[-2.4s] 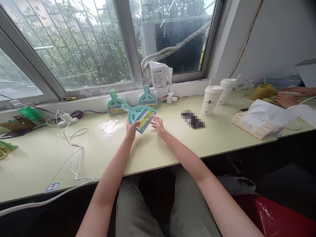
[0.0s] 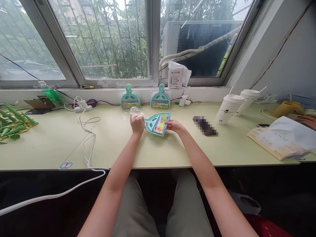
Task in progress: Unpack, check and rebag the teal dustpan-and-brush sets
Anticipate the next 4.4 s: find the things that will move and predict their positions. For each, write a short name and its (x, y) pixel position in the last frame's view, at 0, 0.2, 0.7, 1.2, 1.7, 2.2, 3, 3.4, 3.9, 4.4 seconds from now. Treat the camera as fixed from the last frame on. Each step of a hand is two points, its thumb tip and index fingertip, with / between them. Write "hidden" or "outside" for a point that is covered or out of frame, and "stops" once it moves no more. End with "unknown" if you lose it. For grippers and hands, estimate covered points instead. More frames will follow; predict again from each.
teal dustpan-and-brush set: (157, 124) (156, 122) (156, 116) (162, 113) (161, 118) (157, 119) (161, 109) (158, 112) stops
colorful label card: (161, 124) (160, 123) (160, 118) (166, 116) (165, 119) (161, 121) (165, 114) (162, 116) (164, 115) (164, 114)
clear plastic bag: (134, 115) (136, 115) (139, 104) (132, 101) (132, 104) (140, 113) (140, 104) (142, 103) (145, 104) (145, 103)
left hand: (144, 119)/(147, 119) (149, 118)/(149, 116) (138, 111)/(140, 110) (134, 112)/(133, 107) (133, 117)/(133, 114) (141, 118)/(140, 115) (145, 113)/(145, 106) (148, 113)/(150, 112) (154, 117)/(157, 116) (158, 121)/(162, 120)
right hand: (164, 122)/(163, 121) (162, 122)/(161, 121) (161, 118)/(162, 117) (168, 115)/(169, 114) (167, 119)/(167, 118) (162, 119)/(163, 118) (166, 114)/(167, 113) (163, 114)/(164, 113) (164, 113)/(167, 112) (165, 113)/(167, 110)

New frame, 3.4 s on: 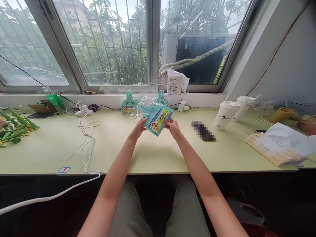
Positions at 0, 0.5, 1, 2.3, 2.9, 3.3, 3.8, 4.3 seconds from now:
teal dustpan-and-brush set: (157, 118) (158, 116) (157, 116) (159, 119) (153, 123) (149, 127) (153, 123) (158, 115)
colorful label card: (161, 121) (163, 120) (163, 120) (161, 122) (156, 127) (156, 126) (159, 123) (160, 122)
clear plastic bag: (142, 109) (145, 109) (145, 109) (150, 110) (146, 119) (144, 127) (148, 121) (156, 114)
left hand: (147, 119)/(149, 118) (153, 123)/(156, 122) (157, 126)/(161, 125) (152, 125)/(155, 124) (152, 126)/(154, 121) (154, 128)/(159, 123) (157, 128)/(163, 125) (151, 118)/(158, 119)
right hand: (162, 120)/(163, 119) (163, 119)/(166, 117) (164, 119)/(166, 116) (162, 122)/(165, 120) (156, 126)/(159, 122) (154, 128)/(157, 124) (157, 126)/(160, 124) (163, 121)/(165, 120)

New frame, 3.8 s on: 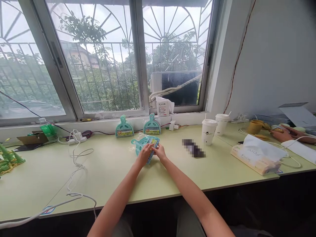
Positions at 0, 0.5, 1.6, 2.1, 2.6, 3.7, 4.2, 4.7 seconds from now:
teal dustpan-and-brush set: (146, 145) (150, 138) (152, 137) (145, 140) (146, 142) (150, 145) (155, 139) (149, 136)
colorful label card: (153, 145) (153, 143) (155, 143) (148, 144) (146, 148) (152, 153) (157, 147) (149, 145)
clear plastic bag: (142, 144) (148, 136) (151, 136) (144, 140) (146, 142) (149, 147) (155, 141) (149, 137)
left hand: (151, 150)/(156, 146) (144, 140)/(151, 141) (150, 146)/(148, 142) (142, 147)/(141, 142) (140, 149)/(141, 147) (148, 153)/(147, 149) (154, 162)/(153, 146) (141, 143)/(131, 137)
right hand: (150, 148)/(153, 145) (155, 142)/(158, 141) (156, 143)/(158, 141) (162, 144)/(160, 143) (158, 144)/(155, 144) (161, 147)/(160, 143) (164, 144)/(165, 142) (158, 142)/(160, 140)

